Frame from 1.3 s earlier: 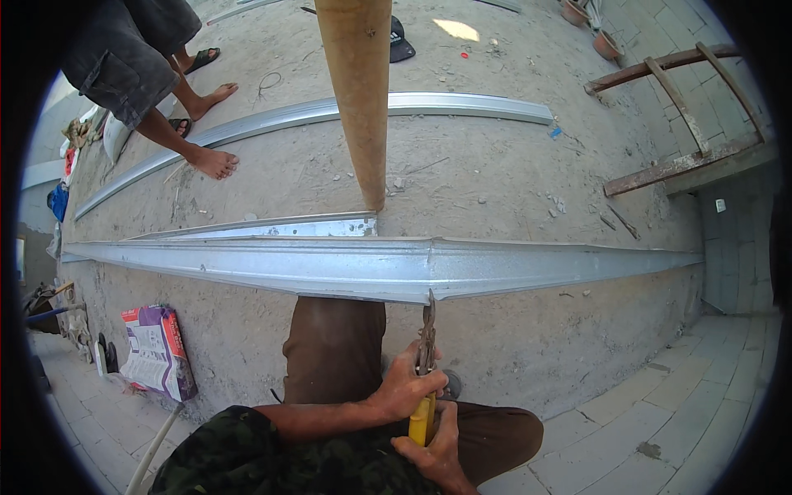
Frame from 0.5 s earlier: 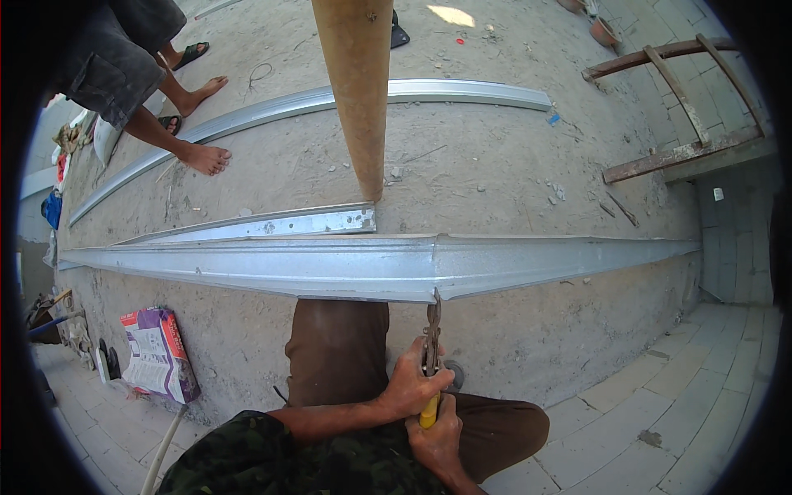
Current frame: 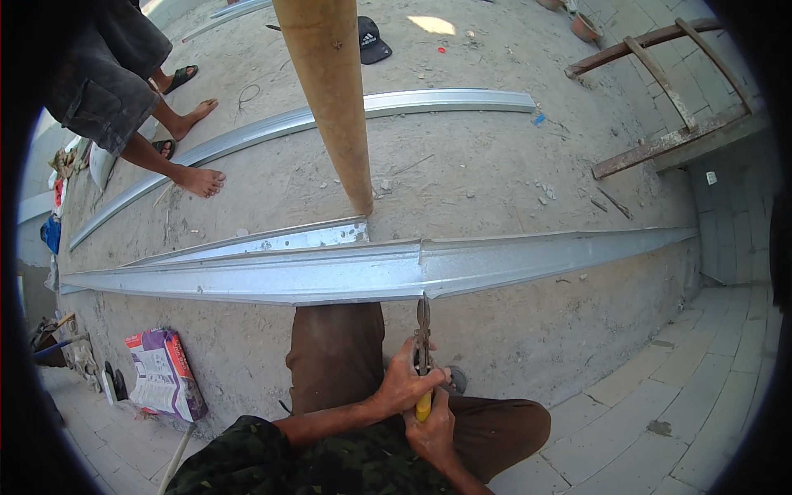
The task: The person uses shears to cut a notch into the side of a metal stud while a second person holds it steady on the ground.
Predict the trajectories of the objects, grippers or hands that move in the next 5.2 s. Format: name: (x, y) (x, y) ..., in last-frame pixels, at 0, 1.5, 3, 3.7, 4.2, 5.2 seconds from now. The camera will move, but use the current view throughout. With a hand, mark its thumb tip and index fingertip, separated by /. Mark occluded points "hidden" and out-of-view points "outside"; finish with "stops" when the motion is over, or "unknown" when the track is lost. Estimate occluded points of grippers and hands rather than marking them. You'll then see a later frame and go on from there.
yellow-handled metal shears: (423, 351) (428, 367) (425, 395) (430, 391) (428, 391) (424, 394)
galvanized metal stud: (278, 276) (268, 278) (272, 314) (279, 311) (284, 313) (286, 313)
left hand: (447, 372)/(433, 350) (336, 308)/(349, 241) (342, 345)/(358, 277) (340, 340)/(358, 278) (341, 337)/(360, 276) (343, 345)/(358, 283)
right hand: (406, 407)/(428, 388) (411, 429)/(418, 410) (411, 454)/(416, 440) (415, 452)/(420, 438) (413, 448)/(420, 439) (405, 455)/(410, 445)

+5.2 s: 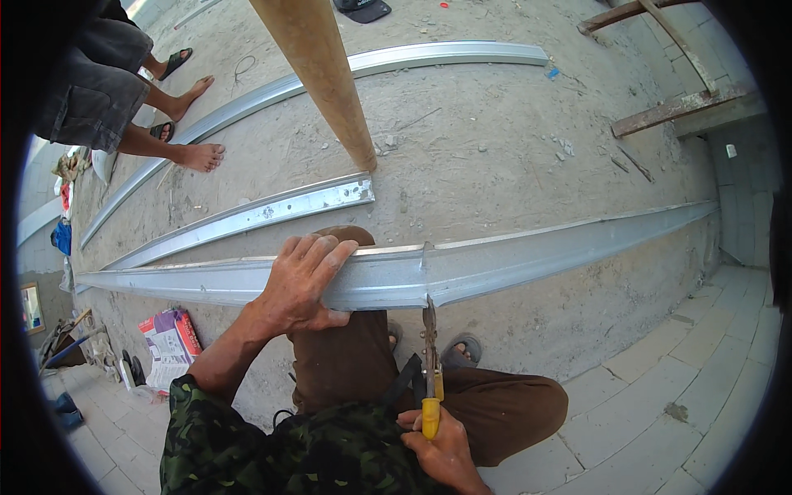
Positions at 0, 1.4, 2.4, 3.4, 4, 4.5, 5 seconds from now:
yellow-handled metal shears: (431, 366) (443, 359) (438, 354) (432, 329) stops
galvanized metal stud: (272, 280) (260, 274) (260, 274) (265, 259) (260, 263) (250, 253) (250, 253)
left hand: (341, 313)/(352, 243) (459, 384)/(464, 356) (370, 345)/(362, 277) (382, 290)/(392, 214) (387, 289)/(396, 215) (379, 309)/(412, 311) (423, 356)/(451, 349)
right hand: (409, 435)/(415, 423) (419, 433)/(429, 429) (413, 427)/(427, 415) (398, 404)/(403, 398) (383, 411)/(395, 404) (385, 408)/(400, 403) (389, 409)/(403, 412)

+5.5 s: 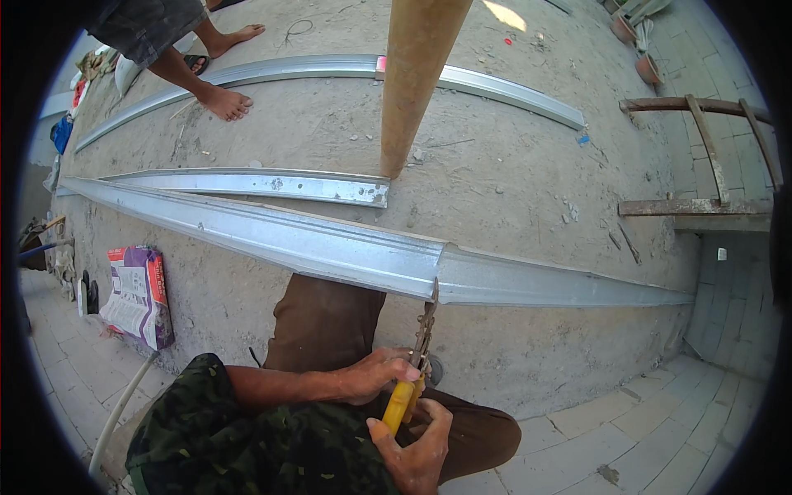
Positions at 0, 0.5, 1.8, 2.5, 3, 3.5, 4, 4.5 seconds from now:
galvanized metal stud: (272, 238) (272, 238) (272, 238) (272, 238) (272, 238) (285, 225) (274, 232) (274, 232)
left hand: (414, 370)/(423, 379) (411, 376)/(426, 373) (440, 370)/(437, 374) (425, 364)/(437, 355) (391, 295)/(395, 202) (378, 283)/(408, 220) (387, 324)/(395, 282) (418, 356)/(431, 334)
right hand: (371, 420)/(425, 401) (370, 419)/(421, 395) (394, 400)/(424, 388) (384, 408)/(431, 371) (394, 403)/(439, 364) (393, 410)/(406, 388) (376, 416)/(387, 379) (380, 414)/(385, 394)

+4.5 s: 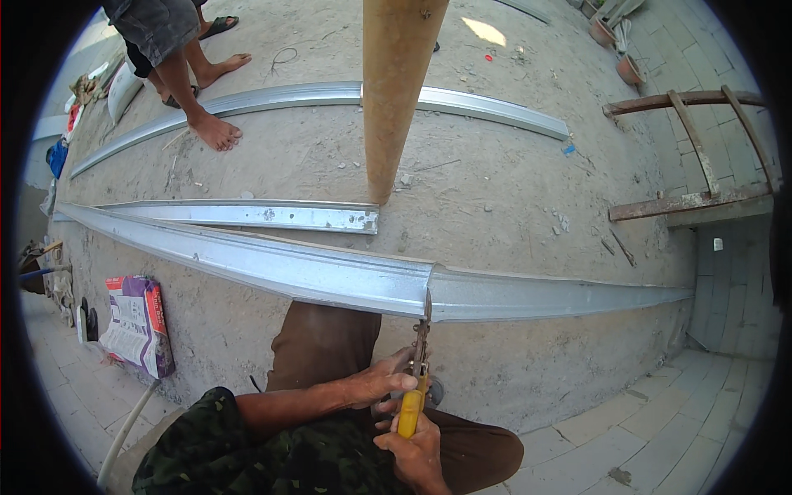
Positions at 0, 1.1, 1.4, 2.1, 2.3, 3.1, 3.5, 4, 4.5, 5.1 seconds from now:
yellow-handled metal shears: (420, 361) (419, 360) (422, 361) (424, 359) (425, 356) (425, 361) (418, 356) (413, 353) (409, 347) (407, 347)
left hand: (413, 378)/(427, 355) (428, 389)/(429, 370) (436, 388)/(431, 371) (439, 379)/(431, 372) (448, 381)/(429, 370) (424, 413)/(411, 369) (364, 316)/(377, 244) (355, 306)/(378, 248) stops
right hand: (380, 436)/(384, 417) (387, 423)/(428, 391) (390, 423)/(424, 392) (394, 410)/(426, 388) (398, 407)/(429, 384) (403, 415)/(423, 388) (397, 412)/(424, 378) (393, 404)/(423, 368) (387, 388)/(412, 361) (390, 389)/(414, 358)

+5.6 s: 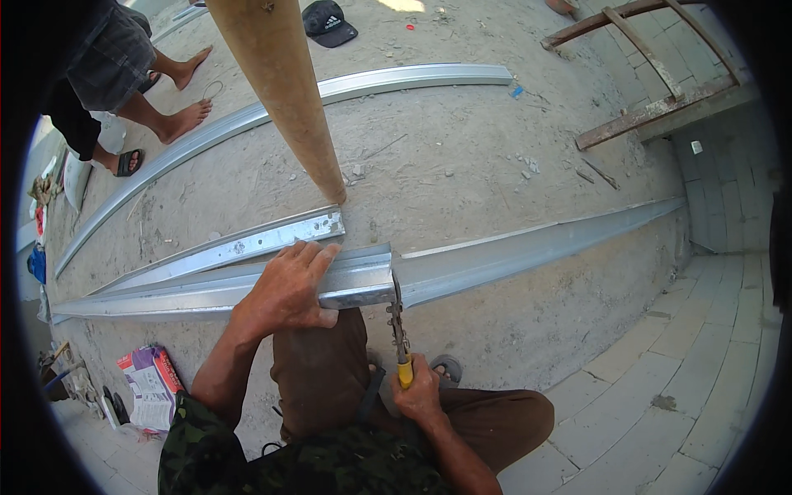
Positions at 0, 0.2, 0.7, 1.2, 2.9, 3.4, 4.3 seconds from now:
yellow-handled metal shears: (400, 334) (396, 329) (392, 333) (396, 333) (466, 312) (413, 313) (395, 343)
galvanized metal stud: (238, 293) (230, 293) (226, 291) (225, 295) (219, 291) (225, 279) (235, 283)
left hand: (326, 312)/(333, 246) (323, 308)/(331, 244) (319, 306)/(325, 243) (324, 308)/(330, 245) (322, 303)/(328, 238) (308, 293)/(319, 248) (328, 293)/(337, 256)
right hand: (393, 373)/(404, 355) (392, 374)/(404, 355) (390, 393)/(410, 354) (393, 384)/(411, 357) (438, 374)/(456, 341) (397, 371)/(424, 333) (388, 402)/(378, 369)

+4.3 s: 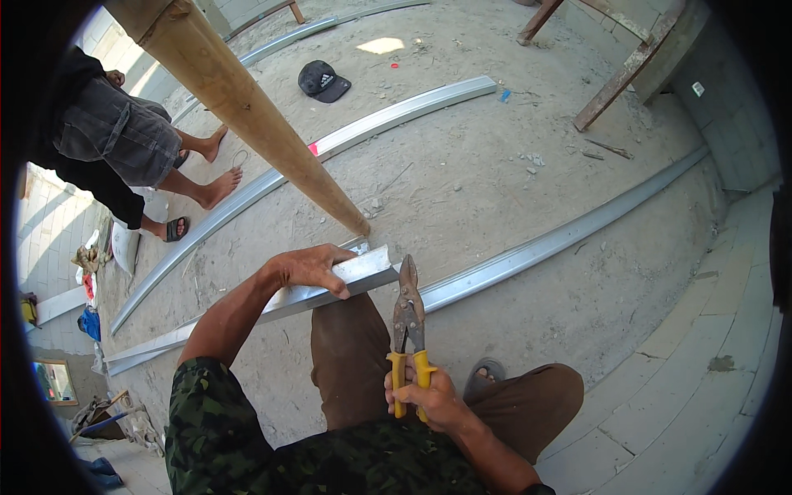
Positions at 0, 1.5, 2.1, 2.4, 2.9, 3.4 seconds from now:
yellow-handled metal shears: (408, 334) (432, 308) (466, 293) (566, 245) (576, 269) (594, 282)
galvanized metal stud: (278, 303) (231, 318) (222, 322) (214, 314) (238, 298) (262, 294)
left hand: (348, 297)/(360, 273) (363, 301)/(377, 272) (363, 297)/(377, 260) (364, 268)/(367, 224) (380, 263)/(378, 222) (369, 268)/(362, 232)
right hand: (405, 387)/(398, 361) (443, 378)/(457, 329) (466, 359)/(473, 324) (542, 318)/(553, 296) (555, 318)/(568, 295) (568, 333)/(582, 310)

